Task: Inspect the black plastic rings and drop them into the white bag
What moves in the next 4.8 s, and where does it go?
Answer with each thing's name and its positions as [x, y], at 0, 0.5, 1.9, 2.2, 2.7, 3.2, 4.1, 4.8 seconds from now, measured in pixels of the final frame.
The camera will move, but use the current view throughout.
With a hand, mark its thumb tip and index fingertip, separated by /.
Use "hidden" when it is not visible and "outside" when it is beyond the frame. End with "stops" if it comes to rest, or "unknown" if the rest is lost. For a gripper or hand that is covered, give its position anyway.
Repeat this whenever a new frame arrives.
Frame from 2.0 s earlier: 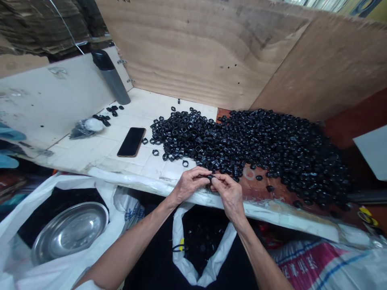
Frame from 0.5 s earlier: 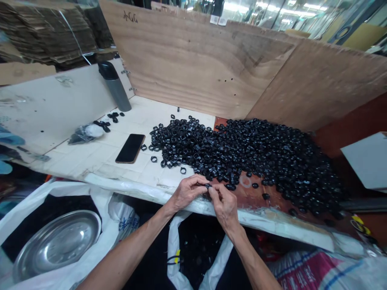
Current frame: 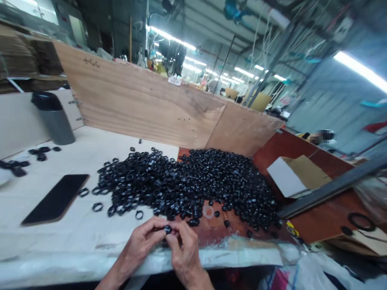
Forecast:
black plastic ring: hidden hidden hidden [173, 216] [171, 231] [166, 221] stops
left hand: [165, 231]/[168, 229] [165, 233]/[167, 226] [171, 220]/[173, 208] [174, 222]/[175, 211] [175, 237]/[172, 226] [168, 228]/[168, 217] [169, 227]/[165, 219] [168, 226]/[165, 219]
right hand: [171, 232]/[167, 228] [169, 228]/[169, 226] [183, 228]/[183, 221] [184, 229]/[183, 225] [185, 231]/[180, 226] [173, 225]/[170, 219] [176, 221]/[171, 218] [174, 220]/[170, 220]

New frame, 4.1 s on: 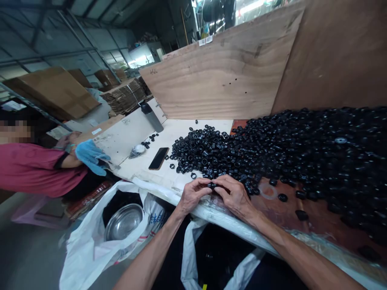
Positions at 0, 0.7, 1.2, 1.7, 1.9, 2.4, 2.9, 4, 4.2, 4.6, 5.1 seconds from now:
black plastic ring: [212, 185] [209, 184] [211, 185] [211, 184] [211, 185] [211, 184] [210, 185] [210, 189] [212, 193] [215, 201] [216, 212]
left hand: [211, 190]/[210, 183] [211, 189]/[210, 183] [211, 189]/[211, 183] [211, 189]/[211, 184] [211, 189]/[211, 184] [210, 189]/[211, 183] [209, 187]/[210, 182] [208, 192]/[211, 187] [209, 195]/[214, 192] [213, 203]/[216, 201] [216, 214]/[216, 205]
right hand: [218, 187]/[212, 183] [215, 185]/[211, 184] [214, 185]/[211, 185] [215, 186]/[214, 191] [214, 186]/[215, 192] [215, 185]/[212, 187] [213, 189]/[215, 192] [214, 194]/[212, 193] [214, 199]/[213, 194] [217, 205]/[216, 205] [220, 209]/[219, 212]

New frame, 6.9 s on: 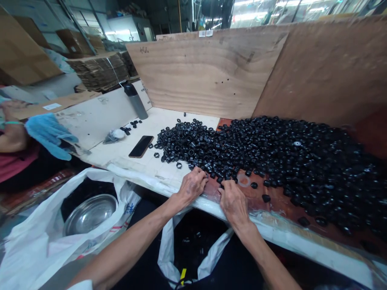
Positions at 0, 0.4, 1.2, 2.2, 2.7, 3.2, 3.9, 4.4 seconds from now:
black plastic ring: hidden [203, 177] [205, 176] [205, 177] [205, 177] [201, 197] hidden hidden
left hand: [206, 178]/[207, 179] [205, 180]/[205, 173] [204, 181]/[205, 174] [204, 181]/[205, 174] [205, 182]/[205, 175] [195, 205]/[201, 201] [190, 171]/[189, 163] [198, 176]/[202, 173]
right hand: [222, 188]/[221, 185] [213, 181]/[211, 176] [210, 177]/[208, 176] [210, 178]/[210, 190] [207, 181]/[208, 183] [203, 196]/[202, 202] [216, 185]/[217, 180] [212, 182]/[207, 176]

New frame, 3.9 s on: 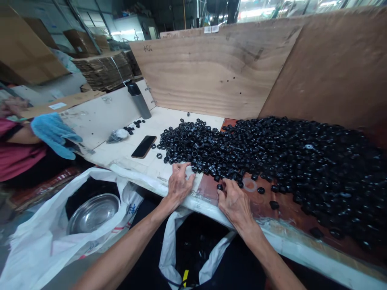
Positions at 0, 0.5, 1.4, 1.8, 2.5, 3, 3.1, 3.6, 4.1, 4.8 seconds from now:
black plastic ring: hidden hidden [205, 181] [206, 182] [206, 183] [205, 183] [206, 183] [202, 186] [201, 194] [203, 199]
left hand: [193, 174]/[192, 165] [201, 179]/[205, 177] [203, 186]/[203, 178] [205, 188]/[206, 179] [205, 187]/[207, 181] [204, 185]/[206, 180] [204, 186]/[207, 181] [202, 189]/[204, 183] [200, 197]/[202, 190] [203, 204]/[205, 197]
right hand: [221, 190]/[221, 184] [216, 186]/[211, 180] [211, 184]/[211, 177] [211, 184]/[209, 182] [211, 184]/[209, 188] [209, 188]/[209, 187] [210, 187]/[208, 186] [208, 188]/[206, 188] [205, 196]/[203, 196] [208, 201]/[205, 200]

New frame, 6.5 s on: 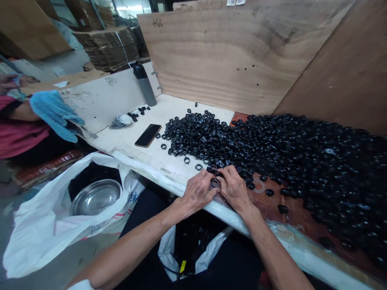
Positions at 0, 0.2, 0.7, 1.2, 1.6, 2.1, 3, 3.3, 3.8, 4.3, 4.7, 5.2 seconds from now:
black plastic ring: [215, 184] [211, 183] [210, 180] [211, 177] [210, 179] [210, 178] [211, 178] [210, 178] [209, 176] [209, 178] [208, 191] [207, 212]
left hand: [215, 187]/[214, 180] [211, 185]/[214, 180] [211, 185]/[213, 177] [211, 183]/[210, 174] [210, 183]/[211, 176] [210, 182]/[210, 175] [210, 184]/[211, 176] [210, 183]/[210, 175] [209, 181]/[209, 173] [209, 182]/[210, 175] [204, 194]/[210, 188] [201, 213]/[206, 205]
right hand: [221, 177]/[216, 172] [221, 178]/[217, 174] [220, 178]/[218, 180] [215, 180]/[213, 176] [214, 178]/[213, 182] [213, 181]/[210, 177] [213, 180]/[213, 180] [215, 178]/[212, 180] [213, 180]/[214, 186] [214, 179]/[214, 182] [210, 185]/[216, 197] [225, 197]/[228, 207]

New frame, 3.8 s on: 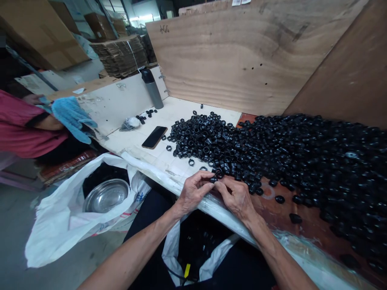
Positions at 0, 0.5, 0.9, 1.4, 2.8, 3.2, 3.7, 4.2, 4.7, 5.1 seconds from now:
black plastic ring: [213, 180] [214, 182] [212, 195] [211, 217] hidden hidden hidden hidden hidden hidden
black plastic ring: hidden hidden hidden hidden [219, 181] [219, 183] [219, 184] [219, 184] [211, 222] hidden
left hand: [214, 184]/[214, 176] [213, 186]/[215, 178] [208, 198]/[214, 192] [204, 217]/[209, 210] [218, 186]/[218, 179] [219, 188]/[220, 180] [219, 187]/[219, 180] [219, 188]/[219, 181] [210, 219]/[215, 213] [213, 175]/[218, 172]
right hand: [217, 183]/[219, 190] [218, 183]/[218, 186] [214, 189]/[220, 202] [230, 202]/[233, 212] [223, 184]/[221, 182] [225, 185]/[223, 182] [223, 189]/[223, 193] [224, 187]/[222, 187] [225, 201]/[226, 208] [238, 185]/[237, 185]

